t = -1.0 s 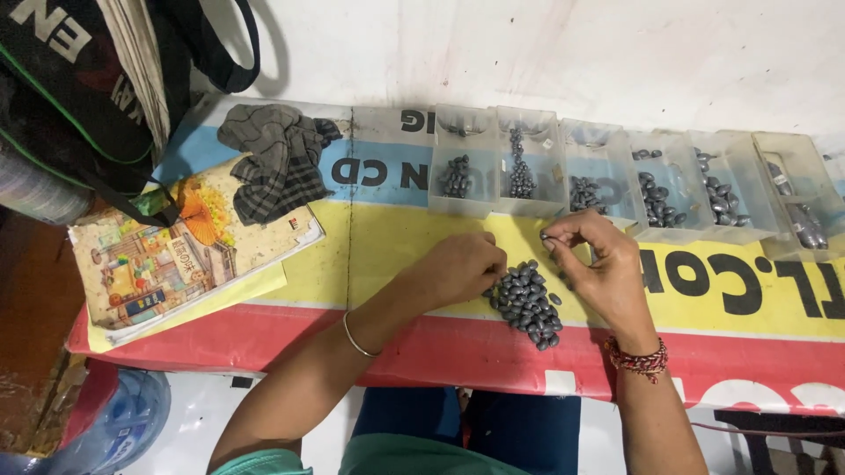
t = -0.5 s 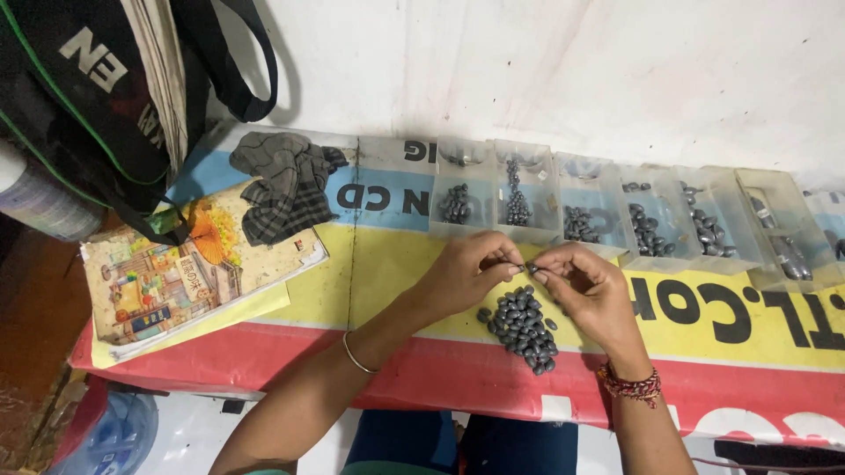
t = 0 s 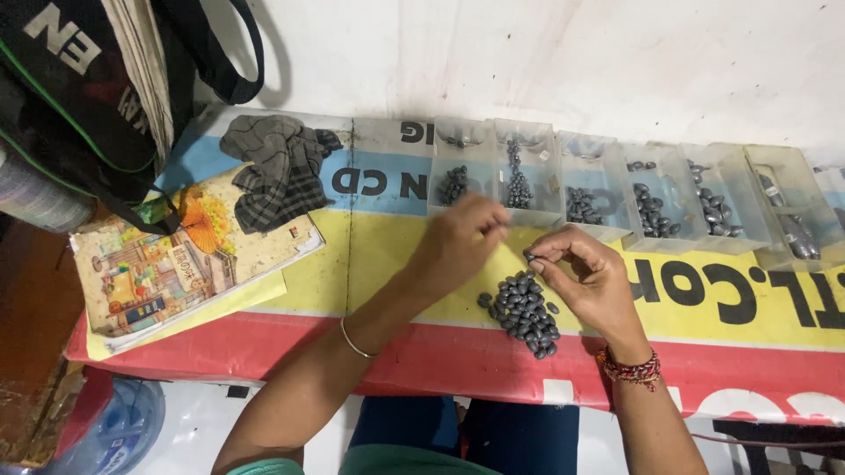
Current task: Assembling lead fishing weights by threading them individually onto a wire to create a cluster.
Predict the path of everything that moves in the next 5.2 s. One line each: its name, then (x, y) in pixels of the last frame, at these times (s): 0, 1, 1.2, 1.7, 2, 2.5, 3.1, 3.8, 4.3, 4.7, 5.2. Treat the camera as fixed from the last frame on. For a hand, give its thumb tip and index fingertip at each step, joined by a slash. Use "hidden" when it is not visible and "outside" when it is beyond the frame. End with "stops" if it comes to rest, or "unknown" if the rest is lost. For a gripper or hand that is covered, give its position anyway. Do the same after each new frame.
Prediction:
small grey lead weight: hidden (518, 255) (502, 272) hidden hidden hidden hidden hidden hidden hidden hidden
small grey lead weight: hidden hidden hidden hidden (519, 252) (510, 237) hidden hidden hidden hidden hidden
small grey lead weight: (483, 302) (483, 302) (483, 302) (483, 302) (483, 302) (483, 302) (501, 281) (523, 254) (522, 254) (521, 254) hidden
left hand: (504, 231)/(507, 219) (515, 251)/(509, 247) (507, 258)/(503, 250) (504, 269)/(504, 270) (518, 254)/(516, 248) (514, 240)/(514, 236) (492, 285)/(494, 280) (521, 252)/(526, 247) (519, 255)/(525, 246) (521, 255)/(524, 248) (487, 237)/(493, 222)
right hand: (527, 264)/(529, 250) (528, 265)/(527, 250) (522, 261)/(524, 245) (535, 254)/(532, 244) (534, 260)/(529, 248) (533, 257)/(529, 244) (536, 262)/(530, 247) (532, 267)/(531, 254) (535, 261)/(534, 253) (528, 263)/(530, 250) (540, 253)/(541, 237)

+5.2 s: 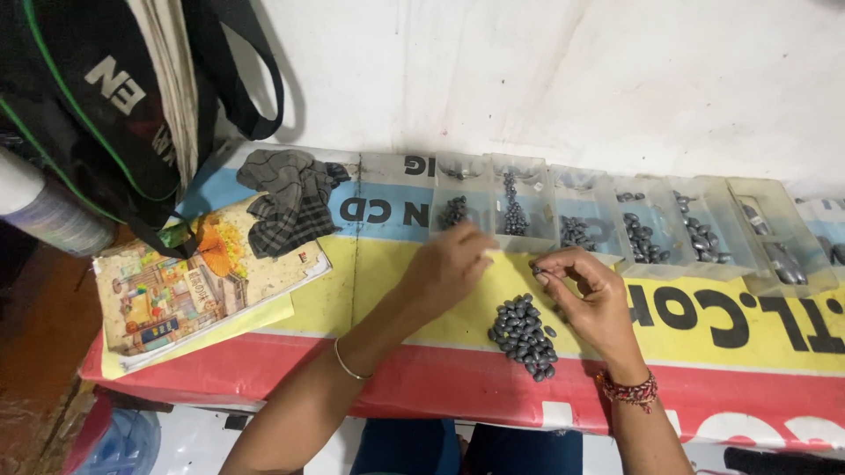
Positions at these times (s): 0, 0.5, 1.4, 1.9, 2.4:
left hand: (487, 262)/(492, 248) (500, 313)/(508, 302) (515, 278)/(514, 264) (519, 283)/(518, 274) (516, 279)/(520, 269)

